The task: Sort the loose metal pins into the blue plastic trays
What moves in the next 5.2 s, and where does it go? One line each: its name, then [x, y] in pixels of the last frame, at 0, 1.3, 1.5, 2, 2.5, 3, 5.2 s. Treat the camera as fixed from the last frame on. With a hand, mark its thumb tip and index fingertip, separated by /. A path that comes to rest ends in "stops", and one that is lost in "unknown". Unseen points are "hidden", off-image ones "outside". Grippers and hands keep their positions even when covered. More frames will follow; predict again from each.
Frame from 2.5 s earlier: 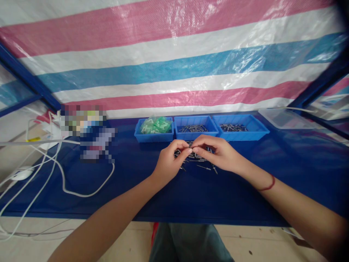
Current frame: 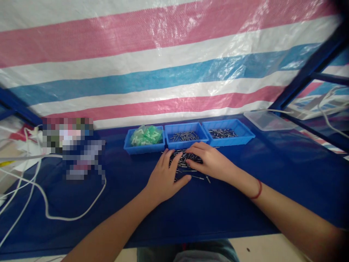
metal pin: hidden [182, 159] [182, 158] [179, 156] [233, 123] hidden hidden
left hand: [190, 177]/[183, 155] [181, 163]/[184, 164] [181, 163]/[184, 164] [176, 158]/[177, 157] [182, 168]/[182, 159] [170, 187]/[166, 180] [171, 155]/[173, 158]
right hand: [189, 161]/[185, 156] [184, 159]/[185, 159] [184, 159]/[185, 160] [186, 156]/[184, 158] [236, 122]/[237, 123] [192, 157]/[193, 161] [192, 186]/[189, 177]

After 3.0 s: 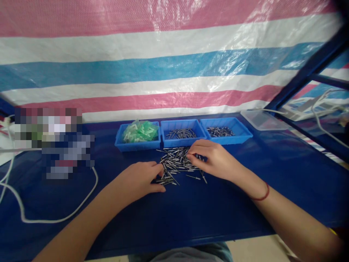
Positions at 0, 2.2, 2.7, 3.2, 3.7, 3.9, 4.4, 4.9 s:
metal pin: hidden hidden [177, 155] [172, 153] [216, 129] hidden hidden hidden
left hand: [164, 188]/[160, 180] [167, 154]/[169, 158] [174, 160]/[176, 161] [168, 156]/[168, 158] [183, 176]/[184, 171] [197, 202]/[206, 190] [191, 186]/[195, 186] [182, 169]/[185, 164]
right hand: [190, 156]/[190, 161] [190, 190]/[187, 181] [179, 157]/[180, 155] [179, 159]/[174, 155] [221, 126]/[222, 126] [212, 130]/[211, 128] [187, 151]/[183, 151] [184, 157]/[181, 159]

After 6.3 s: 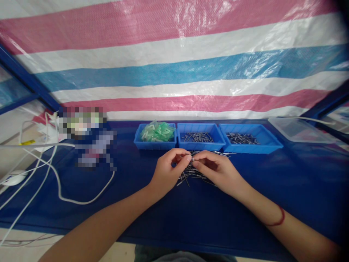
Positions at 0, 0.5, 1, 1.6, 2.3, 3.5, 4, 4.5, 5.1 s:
metal pin: [193, 157] [234, 130] hidden hidden hidden hidden hidden hidden hidden
metal pin: hidden hidden hidden hidden [193, 160] [196, 159] [238, 131] hidden hidden
left hand: [188, 158]/[189, 156] [200, 175]/[202, 167] [203, 185]/[204, 184] [197, 171]/[205, 170] [193, 163]/[193, 155] [192, 161]/[191, 163] [199, 184]/[195, 169] [189, 181]/[191, 177] [192, 174]/[189, 171]
right hand: [194, 164]/[193, 164] [237, 131]/[239, 134] [244, 130]/[246, 123] [208, 159]/[205, 159] [198, 166]/[191, 165] [200, 161]/[200, 162] [242, 130]/[242, 131] [200, 174]/[203, 175] [196, 180]/[196, 179]

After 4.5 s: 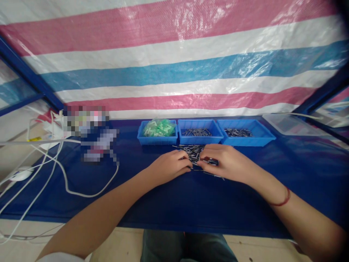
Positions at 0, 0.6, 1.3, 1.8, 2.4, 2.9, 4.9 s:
metal pin: hidden hidden [194, 153] [198, 153] [195, 152] [197, 142] hidden
left hand: [191, 170]/[192, 168] [194, 164]/[190, 162] [193, 152]/[195, 154] [197, 157]/[196, 158] [200, 157]/[198, 155] [190, 152]/[189, 151] [190, 162]/[192, 155]
right hand: [201, 162]/[204, 165] [197, 169]/[197, 169] [196, 160]/[194, 162] [202, 153]/[201, 156] [200, 153]/[196, 153] [206, 145]/[203, 146] [205, 190]/[198, 200]

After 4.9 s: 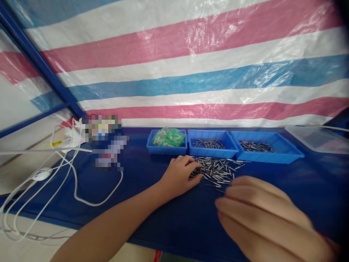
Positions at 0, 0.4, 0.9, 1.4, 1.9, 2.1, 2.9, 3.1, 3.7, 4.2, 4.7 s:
metal pin: hidden hidden hidden [206, 163] [207, 166] [206, 162] [251, 138] hidden hidden hidden hidden
left hand: [201, 176]/[203, 168] [201, 173]/[199, 172] [199, 165]/[199, 167] [204, 167]/[205, 169] [207, 171]/[206, 174] [203, 166]/[201, 171] [203, 177]/[204, 173] [203, 174]/[202, 174] [207, 171]/[207, 168] [203, 166]/[204, 166] [204, 166]/[205, 166]
right hand: [219, 212]/[210, 223] [215, 172]/[210, 182] [206, 170]/[201, 168] [211, 163]/[209, 166] [210, 166]/[207, 166] [211, 164]/[209, 165] [255, 138]/[255, 142] [228, 151]/[228, 155] [212, 170]/[209, 171] [212, 168]/[210, 172] [208, 170]/[206, 172]

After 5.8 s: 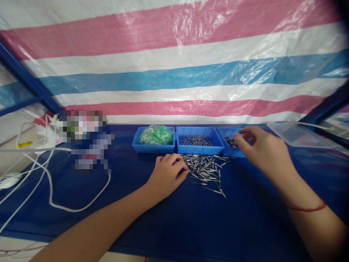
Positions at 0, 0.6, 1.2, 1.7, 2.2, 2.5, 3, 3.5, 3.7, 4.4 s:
metal pin: hidden hidden [191, 163] [192, 165] [198, 159] [240, 130] hidden hidden hidden hidden
left hand: [188, 172]/[187, 171] [188, 171]/[188, 171] [188, 166]/[191, 161] [188, 166]/[189, 166] [187, 166]/[189, 162] [188, 172]/[191, 165] [190, 177]/[189, 176] [188, 167]/[187, 168] [189, 168]/[189, 168] [188, 165]/[189, 163]
right hand: [236, 136]/[239, 135] [195, 171]/[194, 173] [195, 169]/[189, 169] [193, 171]/[188, 175] [201, 162]/[197, 160] [242, 132]/[240, 137] [236, 136]/[236, 140] [197, 173]/[194, 171] [196, 171]/[192, 170] [193, 170]/[190, 173]

